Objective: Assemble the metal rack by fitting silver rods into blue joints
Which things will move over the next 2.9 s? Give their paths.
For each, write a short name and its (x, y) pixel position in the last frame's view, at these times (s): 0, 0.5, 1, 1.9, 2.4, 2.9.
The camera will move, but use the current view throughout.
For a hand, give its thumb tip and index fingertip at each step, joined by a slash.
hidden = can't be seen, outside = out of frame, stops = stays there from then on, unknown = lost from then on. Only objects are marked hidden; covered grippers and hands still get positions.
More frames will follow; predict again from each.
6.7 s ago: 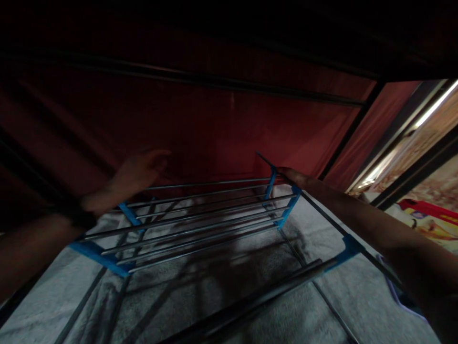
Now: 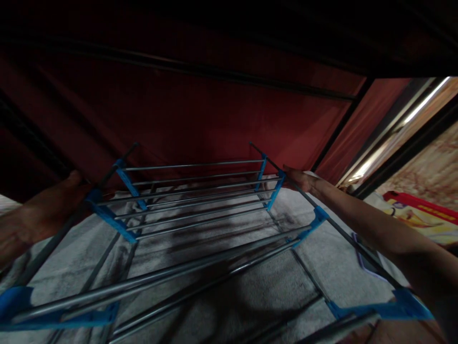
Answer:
silver rod: (186, 268) (186, 268) (186, 268) (182, 253) stops
right hand: (284, 165)/(275, 174) (282, 163)/(276, 173) (302, 180)/(294, 187) (307, 201)/(299, 207) (307, 199)/(299, 209) unknown

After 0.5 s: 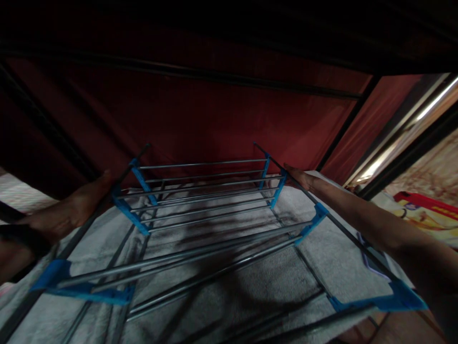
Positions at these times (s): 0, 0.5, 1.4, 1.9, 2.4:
silver rod: (193, 252) (193, 252) (189, 242) stops
right hand: (284, 162)/(279, 171) (304, 177)/(296, 185) (308, 197)/(301, 204) (308, 195)/(301, 206) unknown

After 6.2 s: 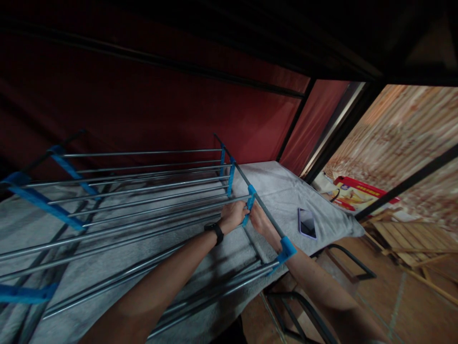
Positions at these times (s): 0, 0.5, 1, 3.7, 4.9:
metal rack with blue joints: (154, 216) (152, 217) (164, 227) (158, 226) (164, 229)
left hand: (248, 211)/(246, 213) (247, 212)/(247, 212) (230, 243)/(231, 220) outside outside/(15, 298)

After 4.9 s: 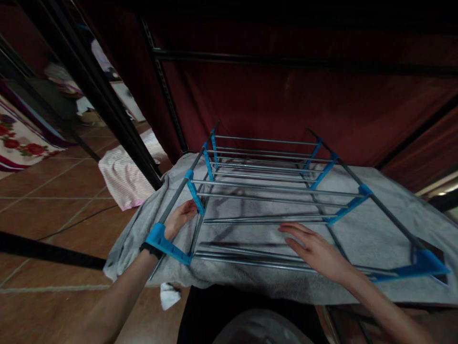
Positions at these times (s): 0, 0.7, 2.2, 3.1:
silver rod: (266, 218) (260, 216) (271, 209) (258, 208)
left hand: (202, 212)/(200, 204) (205, 210)/(204, 207) (206, 206)/(206, 204) (209, 203)/(206, 205)
right hand: (286, 241)/(275, 233) (238, 220)/(231, 219) (234, 210)/(228, 208) (237, 211)/(231, 209)

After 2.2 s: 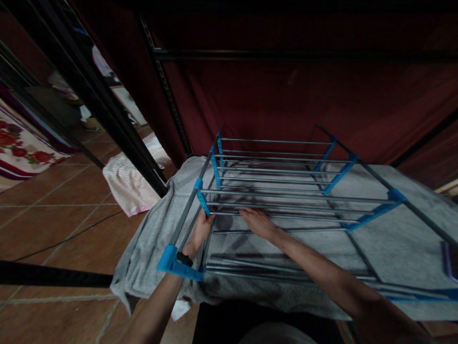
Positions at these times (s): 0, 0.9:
metal rack with blue joints: (283, 199) (271, 197)
silver rod: (283, 215) (268, 214)

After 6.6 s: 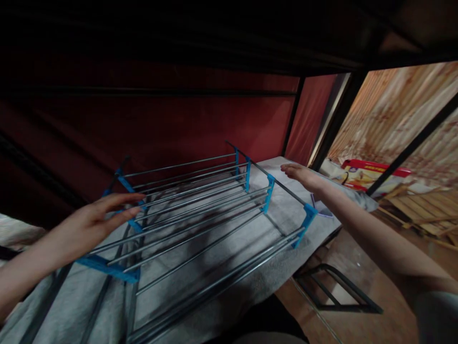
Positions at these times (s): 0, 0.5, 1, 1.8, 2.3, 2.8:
silver rod: (202, 234) (200, 226) (201, 225) stops
left hand: (139, 211)/(140, 201) (234, 207)/(238, 201) (235, 201)/(237, 200) unknown
right hand: (283, 169)/(280, 169) (268, 180)/(266, 180) (269, 180)/(266, 180) (269, 179)/(266, 180) (269, 177)/(266, 181) (268, 172)/(261, 179)

